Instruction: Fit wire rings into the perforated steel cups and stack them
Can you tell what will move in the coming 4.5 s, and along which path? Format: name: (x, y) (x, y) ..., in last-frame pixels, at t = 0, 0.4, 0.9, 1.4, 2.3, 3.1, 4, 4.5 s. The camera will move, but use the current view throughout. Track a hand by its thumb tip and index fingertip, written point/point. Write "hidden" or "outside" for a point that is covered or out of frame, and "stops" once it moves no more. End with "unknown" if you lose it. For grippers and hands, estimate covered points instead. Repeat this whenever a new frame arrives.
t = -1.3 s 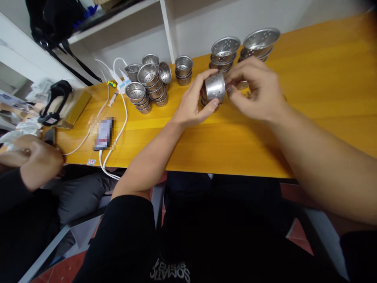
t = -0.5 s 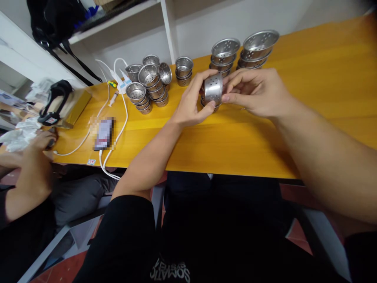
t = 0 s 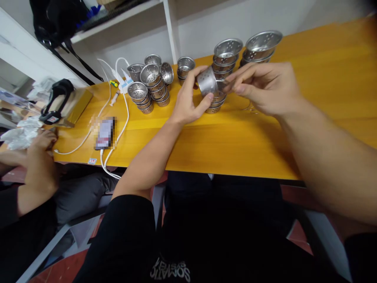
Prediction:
perforated steel cup: (207, 82) (205, 76) (215, 82) (216, 85) stops
perforated steel cup: (167, 73) (167, 73) (167, 73) (167, 73) (167, 73) (168, 71) (224, 50) (231, 64)
left hand: (213, 96)/(208, 68) (212, 87)/(193, 58) (219, 93)/(210, 71) (220, 95)/(214, 74) (187, 80)/(180, 78) (197, 81)/(187, 78) (234, 106)/(232, 88) (228, 96)/(220, 62)
right hand: (231, 93)/(233, 91) (237, 108)/(247, 100) (229, 96)/(224, 79) (223, 97)/(217, 84) (223, 99)/(219, 79) (223, 102)/(218, 80) (229, 91)/(243, 40) (232, 86)/(231, 82)

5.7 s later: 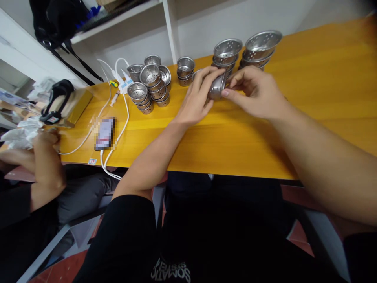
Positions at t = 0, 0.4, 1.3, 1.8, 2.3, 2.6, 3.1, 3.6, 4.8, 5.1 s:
stack of perforated steel cups: (213, 99) (213, 99) (213, 99) (213, 99) (213, 99) (204, 95) (205, 94) (206, 93) (195, 86) (193, 81)
perforated steel cup: (217, 85) (217, 87) (192, 71) (201, 73) (199, 74) (203, 76) (204, 75) (206, 74) (194, 68) (192, 64)
left hand: (215, 101)/(225, 73) (217, 98)/(225, 76) (198, 80)/(181, 58) (206, 83)/(187, 59) (205, 81)/(187, 60) (206, 86)/(194, 65) (207, 84)/(199, 72) (208, 85)/(200, 73) (199, 85)/(185, 70) (189, 89)/(182, 85)
right hand: (221, 95)/(226, 90) (222, 99)/(233, 92) (229, 107)/(239, 100) (216, 106)/(213, 80) (213, 107)/(209, 81) (214, 109)/(213, 71) (213, 107)/(212, 70) (218, 104)/(214, 71) (209, 111)/(209, 79) (210, 113)/(204, 95)

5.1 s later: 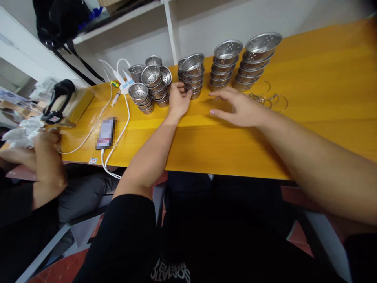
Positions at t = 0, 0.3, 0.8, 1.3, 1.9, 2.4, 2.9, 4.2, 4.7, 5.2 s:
stack of perforated steel cups: (193, 82) (201, 73) stops
perforated steel cup: (193, 64) (202, 57) stops
perforated steel cup: (181, 64) (181, 64) (181, 64) (183, 66) (186, 84) (184, 85) (214, 96) (211, 102) (213, 104) (213, 104)
left hand: (190, 90)/(183, 85) (193, 94)/(193, 87) (186, 88)/(181, 68) (182, 82)/(185, 74) (192, 99)/(190, 96) (193, 91)/(186, 90) (215, 112)/(214, 82) (214, 112)/(211, 90) (213, 105)/(217, 85) (194, 99)/(176, 78)
right hand: (210, 113)/(205, 96) (210, 114)/(205, 99) (210, 116)/(204, 102) (211, 115)/(205, 103) (212, 115)/(205, 104) (213, 113)/(208, 102) (218, 104)/(210, 93) (217, 104)/(223, 102) unknown

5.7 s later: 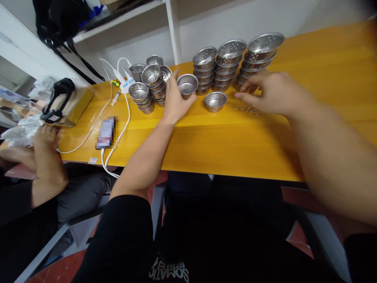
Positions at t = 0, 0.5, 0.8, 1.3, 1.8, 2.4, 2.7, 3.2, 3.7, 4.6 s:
perforated steel cup: (187, 85) (212, 94) (210, 94) (213, 96) (211, 97) (214, 91) (216, 93) (215, 97) (219, 97) (219, 97)
perforated steel cup: (183, 98) (183, 98) (183, 98) (183, 98) (183, 98) (183, 98) (183, 98) (183, 98) (188, 96) (216, 90)
left hand: (196, 91)/(177, 64) (214, 106)/(216, 78) (213, 106)/(217, 81) (215, 107)/(222, 82) (218, 108)/(218, 82) (217, 103)/(207, 84) (216, 103)/(209, 84) (214, 106)/(209, 89) (202, 98)/(188, 76) (219, 107)/(216, 74)
right hand: (235, 96)/(240, 94) (214, 107)/(207, 101) (212, 106)/(208, 102) (215, 104)/(221, 103) (221, 97)/(228, 95) (234, 101)/(237, 93) (224, 100)/(223, 98) (223, 101)/(223, 101) (223, 101)/(222, 95) (215, 104)/(207, 102)

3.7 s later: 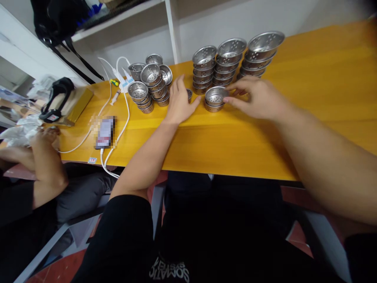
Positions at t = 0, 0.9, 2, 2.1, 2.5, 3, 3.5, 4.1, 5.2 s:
perforated steel cup: (187, 96) (213, 90) (208, 90) (207, 88) (209, 88) (217, 87) stops
perforated steel cup: (151, 75) (151, 75) (151, 75) (151, 75) (151, 75) (151, 75) (151, 75) (151, 75) (216, 82)
left hand: (202, 97)/(187, 75) (219, 106)/(216, 74) (215, 104)/(218, 77) (214, 102)/(208, 73) (212, 95)/(203, 78) (215, 99)/(212, 84) (217, 98)/(212, 85) (196, 83)/(191, 66) (214, 102)/(210, 64)
right hand: (223, 101)/(222, 95) (214, 104)/(207, 101) (223, 92)/(234, 89) (230, 91)/(242, 87) (233, 103)/(239, 93) (224, 94)/(222, 90) (222, 96)/(221, 93) (221, 100)/(219, 85) (216, 105)/(212, 79)

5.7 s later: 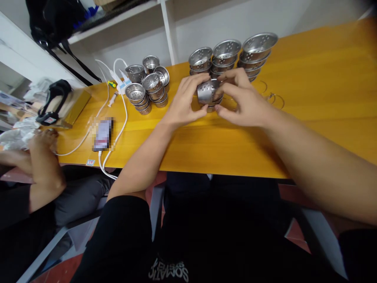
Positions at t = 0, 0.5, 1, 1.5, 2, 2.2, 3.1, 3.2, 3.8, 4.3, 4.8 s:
perforated steel cup: (213, 91) (213, 91) (213, 91) (213, 91) (214, 94) (214, 98) (207, 99) (207, 99) (207, 99) (207, 99) hidden
perforated steel cup: (207, 91) (207, 94) (190, 81) (197, 84) (203, 80) (209, 84) (209, 87) (209, 86) (207, 86) (207, 86) hidden
perforated steel cup: (152, 83) (152, 83) (152, 83) (152, 83) (152, 83) (152, 83) (152, 83) (152, 83) (151, 82) (182, 59) (209, 83)
left hand: (211, 109)/(212, 80) (216, 109)/(216, 82) (196, 92)/(175, 61) (199, 91)/(187, 71) (204, 93)/(191, 67) (210, 98)/(197, 69) (209, 100)/(204, 77) (208, 99)/(203, 75) (164, 82)/(157, 79) (185, 77)/(186, 75) (212, 104)/(205, 65)
right hand: (211, 110)/(206, 99) (215, 105)/(221, 100) (237, 92)/(245, 87) (218, 105)/(212, 85) (212, 104)/(212, 101) (209, 109)/(214, 77) (217, 93)/(209, 78) (215, 98)/(211, 74) (217, 99)/(218, 71) (224, 92)/(234, 47) (215, 104)/(206, 81)

